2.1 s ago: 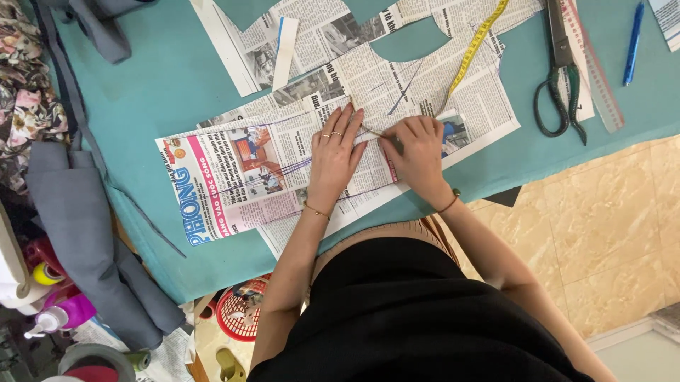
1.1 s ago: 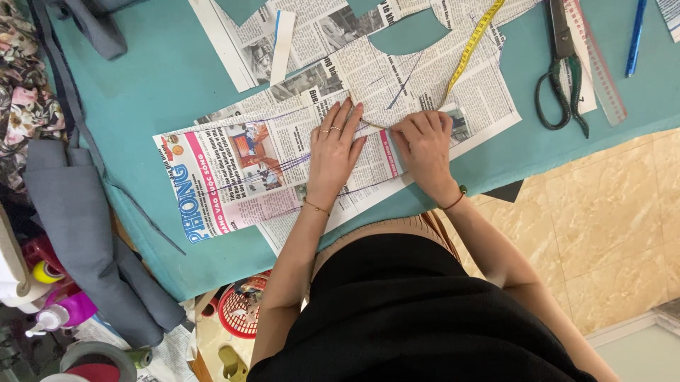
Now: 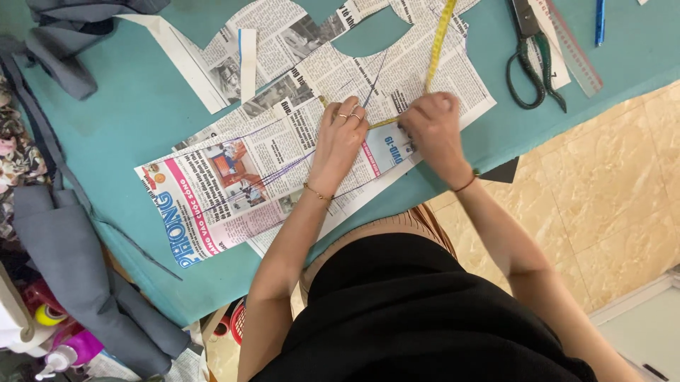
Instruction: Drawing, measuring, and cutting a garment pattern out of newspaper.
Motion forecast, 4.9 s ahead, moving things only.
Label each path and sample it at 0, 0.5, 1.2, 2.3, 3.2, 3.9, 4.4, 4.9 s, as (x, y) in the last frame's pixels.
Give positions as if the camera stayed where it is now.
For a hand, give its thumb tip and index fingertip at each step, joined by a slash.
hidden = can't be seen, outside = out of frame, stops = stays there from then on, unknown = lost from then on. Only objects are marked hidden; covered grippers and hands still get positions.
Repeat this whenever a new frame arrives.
yellow measuring tape: (429, 79) (429, 104) (453, 93) (415, 108) (424, 102) (431, 97) (420, 64) (475, 29)
left hand: (359, 130)/(361, 125) (360, 128)/(362, 125) (361, 128)/(363, 124) (382, 126)/(385, 120) (381, 128)/(385, 124) (387, 122)/(386, 120) (380, 71)/(366, 70) (402, 72)/(390, 63)
right hand: (403, 122)/(404, 120) (444, 105)/(442, 97) (400, 127)/(396, 119) (425, 113)/(419, 105) (438, 100)/(435, 90) (441, 103)/(438, 90) (429, 68)/(429, 63) (414, 62)/(412, 58)

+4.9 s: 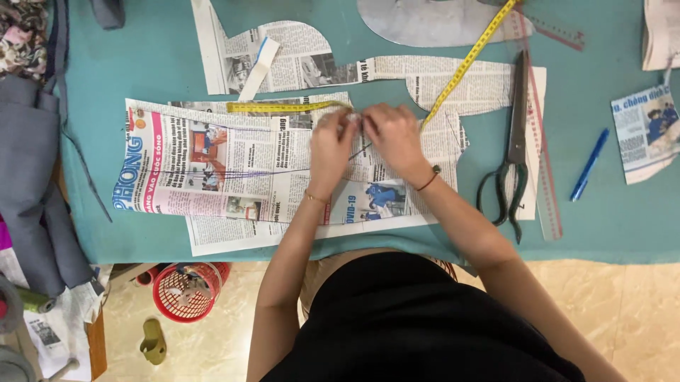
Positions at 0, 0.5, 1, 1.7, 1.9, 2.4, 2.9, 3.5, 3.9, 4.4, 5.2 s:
yellow measuring tape: (427, 119) (422, 122) (425, 122) (425, 122) (425, 121) (425, 120) (424, 119) (423, 119) (433, 108) (435, 109) (407, 128)
left hand: (354, 123)/(347, 110) (344, 100)/(345, 92) (354, 109)/(347, 91) (357, 107)/(344, 94) (357, 107)/(344, 93) (356, 105)/(344, 97) (358, 104)/(343, 96) (358, 102)/(344, 98) (359, 101)/(343, 97) (360, 102)/(346, 96) (374, 125)/(372, 124)
right hand: (365, 120)/(365, 116) (362, 127)/(364, 126) (363, 120)/(365, 119) (363, 115)/(367, 115) (364, 115)/(367, 115) (364, 116)/(368, 116) (364, 116)/(369, 116) (364, 115)/(367, 115) (384, 131)/(389, 126) (387, 132)/(390, 130) (413, 134)/(421, 130)

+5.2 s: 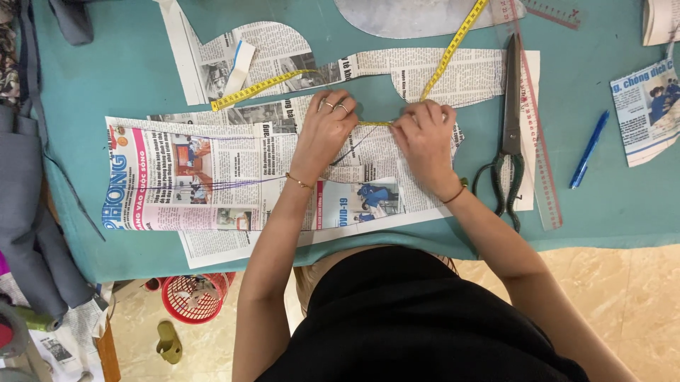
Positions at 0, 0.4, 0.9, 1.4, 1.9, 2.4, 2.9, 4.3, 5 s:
yellow measuring tape: (385, 124) (387, 126) (435, 94) (425, 117) (427, 118) (429, 118) (398, 119) stops
blue ballpoint pen: (590, 150) (590, 150) (590, 150) (590, 150) (590, 150) (590, 150) (578, 140) (295, 146) (350, 124)
newspaper pattern piece with blue and pink masthead: (236, 181) (236, 181) (236, 181) (236, 181) (236, 181) (236, 181) (228, 182) (275, 161) (277, 158)
left hand: (352, 123)/(349, 122) (352, 124)/(351, 123) (387, 128)/(387, 122) (384, 128)/(386, 123) (386, 128)/(386, 126) (383, 127)/(385, 125) (305, 179)/(291, 158) (278, 190)/(268, 163) (290, 216)/(267, 163)
right hand: (392, 129)/(399, 125) (398, 130)/(402, 127) (399, 129)/(403, 126) (451, 116)/(453, 111) (457, 122)/(453, 108) (458, 119)/(455, 108) (562, 154)/(592, 132) (287, 137)/(294, 138) (339, 108)/(348, 122)

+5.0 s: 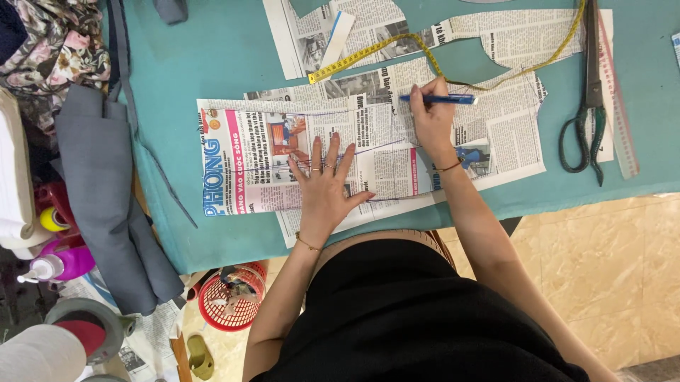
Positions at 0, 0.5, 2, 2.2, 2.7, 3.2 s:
yellow measuring tape: (478, 88) (478, 88) (486, 57) (513, 52) (558, 62) (558, 62)
blue ballpoint pen: (437, 99) (444, 101) (538, 41) (565, 30) (577, 34) (577, 34)
newspaper pattern piece with blue and pink masthead: (329, 154) (329, 154) (329, 154) (329, 154) (363, 156) (349, 162)
left hand: (375, 196)/(351, 146) (375, 196)/(351, 147) (367, 187)/(351, 151) (298, 162)/(241, 154) (272, 187)/(237, 189) (270, 205)/(257, 197)
right hand: (414, 88)/(423, 101) (422, 87)/(430, 101) (548, 48)/(564, 7) (528, 65)/(559, 36) (466, 174)/(468, 142) (476, 137)/(473, 130)

